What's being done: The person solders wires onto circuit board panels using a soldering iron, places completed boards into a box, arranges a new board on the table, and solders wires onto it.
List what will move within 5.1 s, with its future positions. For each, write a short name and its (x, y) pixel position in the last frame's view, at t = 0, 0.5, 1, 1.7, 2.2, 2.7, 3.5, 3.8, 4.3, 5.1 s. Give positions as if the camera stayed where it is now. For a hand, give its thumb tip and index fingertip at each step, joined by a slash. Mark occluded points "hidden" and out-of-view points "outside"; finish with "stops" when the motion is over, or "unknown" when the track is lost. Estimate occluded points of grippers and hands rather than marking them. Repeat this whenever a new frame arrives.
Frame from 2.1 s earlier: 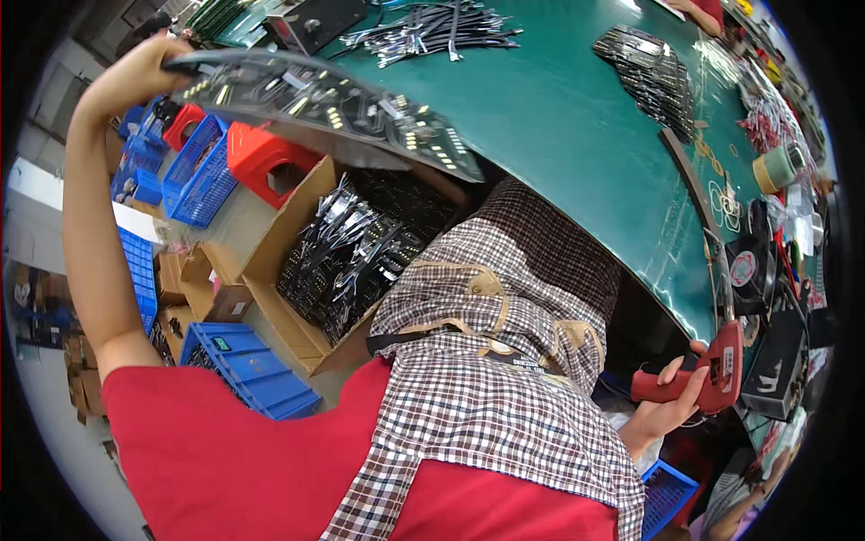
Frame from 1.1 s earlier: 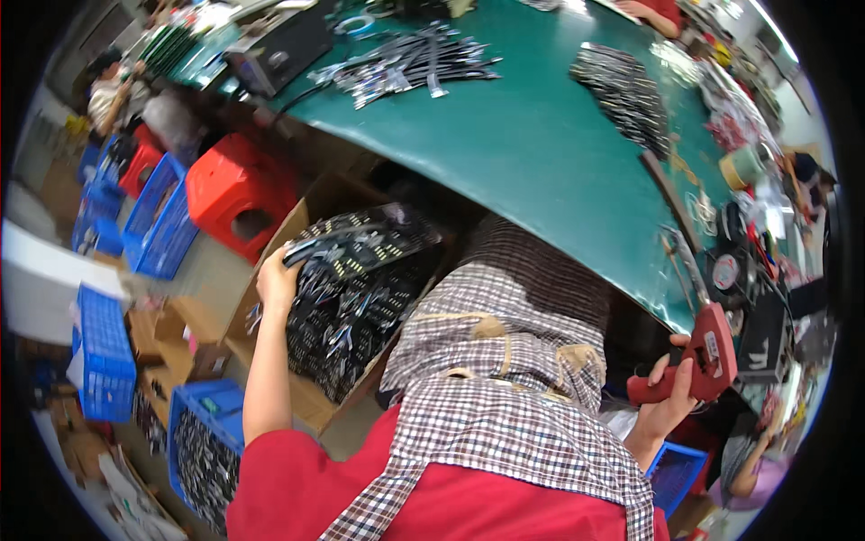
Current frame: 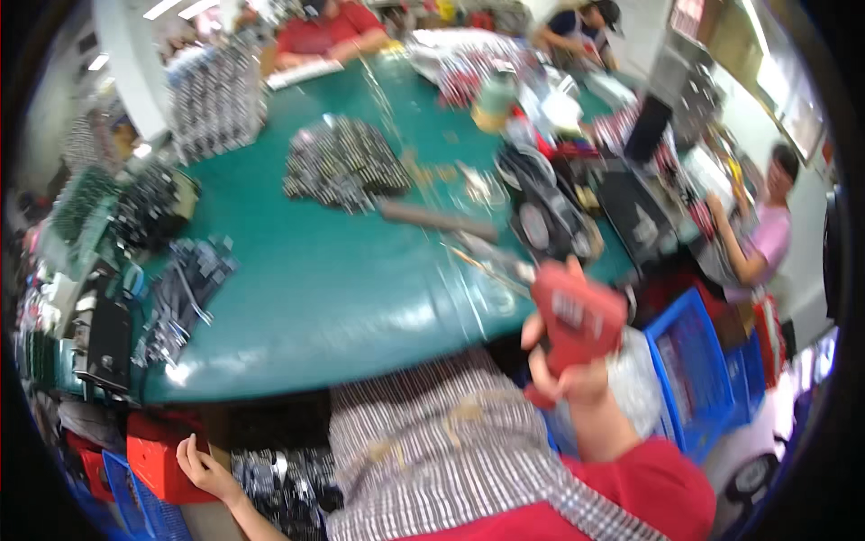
red soldering gun: (573, 308) (482, 335) (464, 343) (463, 343) (469, 340) (474, 335) (533, 328) (541, 324) (483, 361) (455, 382)
black circuit board panel: (324, 160) (324, 160) (315, 169) (312, 167) (305, 164) (284, 158) (311, 310) (355, 321) (351, 317) (318, 321)
black circuit board panel: hidden hidden hidden hidden hidden hidden (361, 290) (404, 307) (403, 320) (370, 320)
left hand: (197, 448)/(189, 432) (305, 168)/(289, 158) (351, 169)/(316, 140) (329, 160)/(316, 126) (321, 152)/(328, 138) (273, 156)/(285, 147) (361, 331)/(354, 321) (416, 331)/(423, 297) (366, 366)/(336, 318) (364, 400)/(357, 342)
right hand: (551, 378)/(554, 269) (474, 374)/(481, 320) (476, 373)/(457, 334) (477, 369)/(458, 332) (476, 370)/(463, 329) (477, 367)/(471, 322) (505, 368)/(543, 299) (508, 360)/(552, 293) (468, 388)/(495, 340) (437, 402)/(463, 369)

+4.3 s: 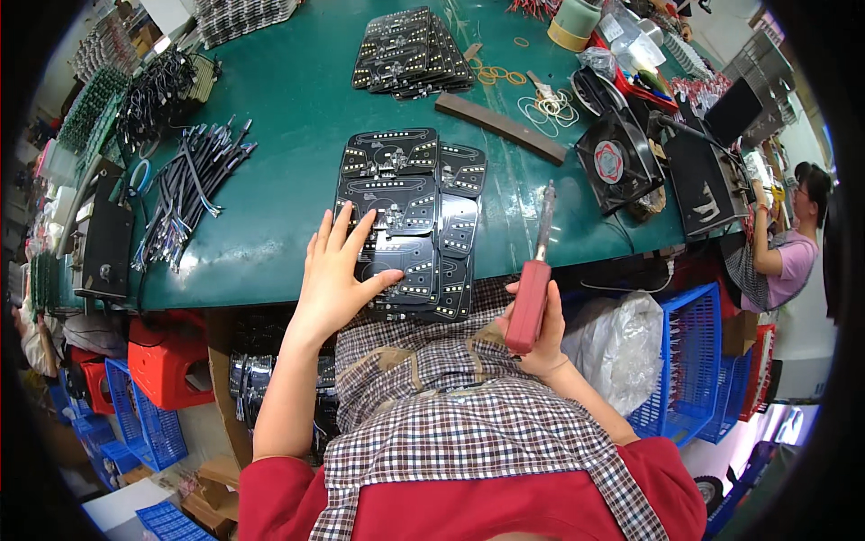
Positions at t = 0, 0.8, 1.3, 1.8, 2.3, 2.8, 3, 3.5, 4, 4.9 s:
red soldering gun: (530, 298) (496, 315) (493, 321) (513, 310) (470, 243) (476, 235) (477, 234) (470, 237) stops
black circuit board panel: (388, 216) (347, 217) (341, 209) (345, 208) (349, 206) (343, 210) (340, 212) (320, 215) stops
black circuit board panel: (449, 230) (411, 224) (407, 215) (410, 207) (415, 204) (412, 203) (411, 204) (403, 207) stops
black circuit board panel: hidden (454, 229) (454, 229) (453, 216) (424, 189) stops
left hand: (397, 276)/(369, 214) (388, 317)/(392, 247) (411, 324)/(438, 260) (408, 257)/(408, 184) (363, 303)/(384, 239) (371, 309)/(376, 243) (350, 310)/(365, 253) (347, 310)/(344, 249) (347, 304)/(342, 248) (343, 317)/(341, 276)
right hand: (502, 321)/(553, 279) (466, 330)/(516, 306) (474, 325)/(503, 303) (489, 313)/(538, 291) (463, 285)/(493, 203) (471, 274)/(492, 196) (463, 276)/(492, 195) (455, 279)/(487, 202) (469, 275)/(489, 199) (455, 280)/(486, 199)

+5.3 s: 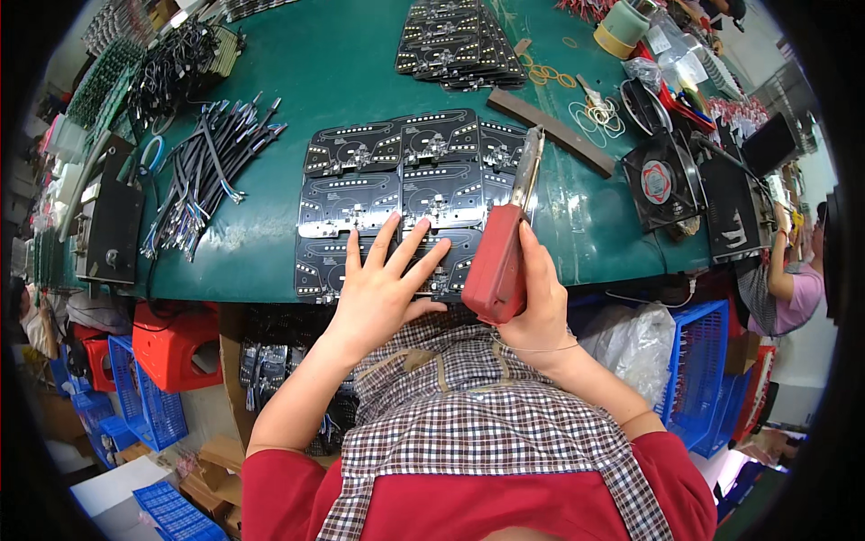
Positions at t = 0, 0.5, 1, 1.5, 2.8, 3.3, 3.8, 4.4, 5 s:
red soldering gun: (497, 257) (541, 234) (530, 267) (523, 269) (550, 289) (576, 259) (569, 315) (548, 319) (551, 302)
black circuit board panel: (349, 210) (324, 206) (309, 205) (306, 207) (287, 210) stops
black circuit board panel: (441, 200) (417, 200) (399, 196) (394, 194) (367, 201) stops
black circuit board panel: (500, 196) (500, 196) (500, 196) (500, 196) (480, 200) (457, 173) (451, 193) (450, 194) (450, 215)
black circuit board panel: hidden hidden hidden hidden hidden (519, 191) (519, 239) (529, 244) (535, 226)
left hand: (436, 309)/(447, 246) (393, 302)/(408, 242) (385, 293)/(394, 234) (392, 286)/(383, 233) (502, 296)/(523, 252) (512, 263)/(509, 221) (498, 272)/(513, 229) (489, 272)/(505, 227) (480, 319)/(507, 271)
right hand: (485, 296)/(527, 219) (519, 273)/(572, 205) (501, 307)/(555, 238) (513, 302)/(544, 242) (524, 308)/(585, 268) (538, 283)/(612, 242) (535, 326)/(602, 294) (527, 335)/(566, 299) (532, 321)/(570, 278)

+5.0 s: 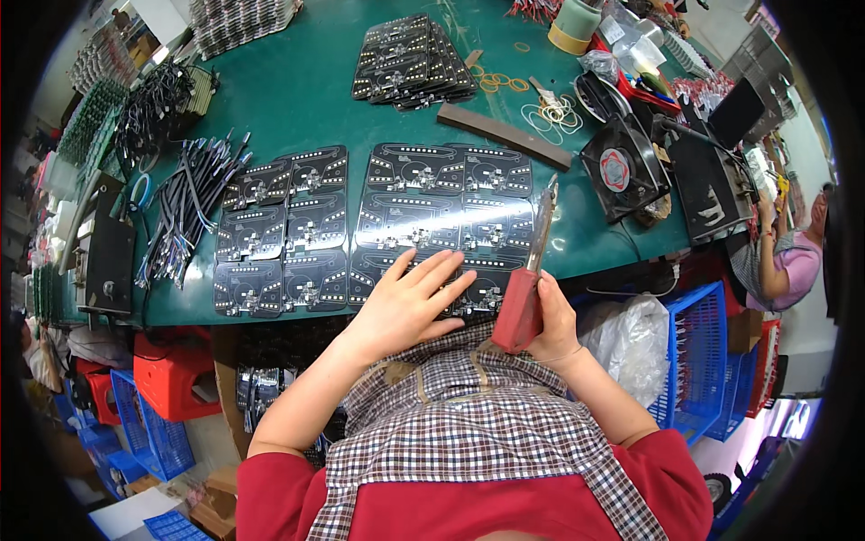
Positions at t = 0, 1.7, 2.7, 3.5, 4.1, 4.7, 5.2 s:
red soldering gun: (520, 303) (528, 307) (538, 307) (557, 313) (548, 310) (531, 131) (501, 114)
black circuit board panel: (251, 237) (279, 222) (285, 221) (282, 216) (277, 217) (282, 225) (282, 225)
black circuit board panel: (318, 227) (357, 221) stops
black circuit board panel: (409, 227) (429, 222) stops
left hand: (451, 326)/(471, 276) (358, 316)/(356, 260) (257, 245)/(235, 220) (356, 216)/(337, 170) (344, 204)/(313, 174) (455, 330)/(477, 273) (464, 326)/(483, 267)
right hand: (506, 324)/(534, 277) (510, 324)/(542, 282) (508, 328)/(556, 279) (522, 328)/(580, 292) (517, 326)/(571, 284) (549, 163)/(539, 98) (522, 140)/(499, 83)

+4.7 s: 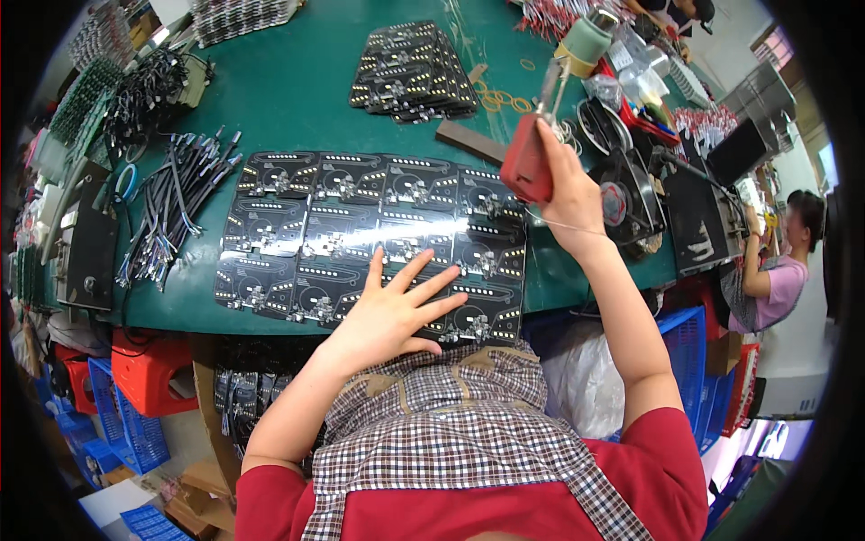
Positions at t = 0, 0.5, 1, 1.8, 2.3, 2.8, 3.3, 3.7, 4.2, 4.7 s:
red soldering gun: (528, 154) (498, 132) (357, 118) hidden (760, 41) (781, 185) (418, 317) (397, 315) (382, 308) (377, 310)
brown metal bar: (489, 149) (486, 142) (351, 134) (350, 153) stops
black sleeved cable: hidden hidden hidden hidden (175, 165) (145, 106) (253, 380) (234, 378) (230, 386) (230, 386)
left hand: (437, 351)/(462, 296) (446, 348)/(469, 290) (342, 273)/(304, 228) (353, 259)/(320, 212) (184, 149)/(174, 158) (161, 99)/(161, 86) (272, 352)/(261, 332) (260, 335)/(254, 314) (263, 345)/(251, 310) (265, 346)/(252, 311)
right hand: (543, 188)/(541, 122) (516, 160)/(499, 100) (390, 141)/(344, 82) unknown

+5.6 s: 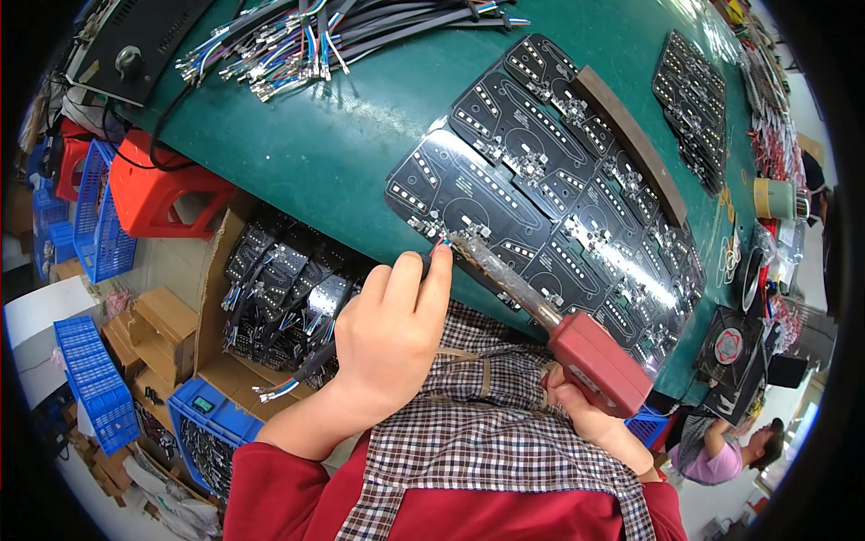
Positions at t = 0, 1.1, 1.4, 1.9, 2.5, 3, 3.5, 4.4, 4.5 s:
red soldering gun: (595, 358) (599, 364) (592, 364) (589, 365) (767, 287) (740, 204) (740, 207) (675, 262) (669, 265)
black sleeved cable: (345, 341) (348, 335) (349, 334) (350, 336) (365, 305) stops
black sleeved cable: hidden hidden hidden hidden hidden outside (378, 46) (468, 204) (464, 205)
left hand: (420, 296)/(436, 246) (418, 299)/(442, 254) (420, 300)/(446, 255) (425, 300)/(446, 255) (429, 286)/(430, 224) outside (402, 68)/(423, 54) (470, 225)/(488, 180) (467, 228)/(483, 182)
right hand: (540, 395)/(551, 343) (546, 397)/(552, 351) (541, 395)/(557, 339) (537, 397)/(550, 345) (758, 346)/(737, 285) (728, 238)/(722, 195) (723, 243)/(713, 196) (651, 306)/(633, 240) (644, 311)/(625, 247)

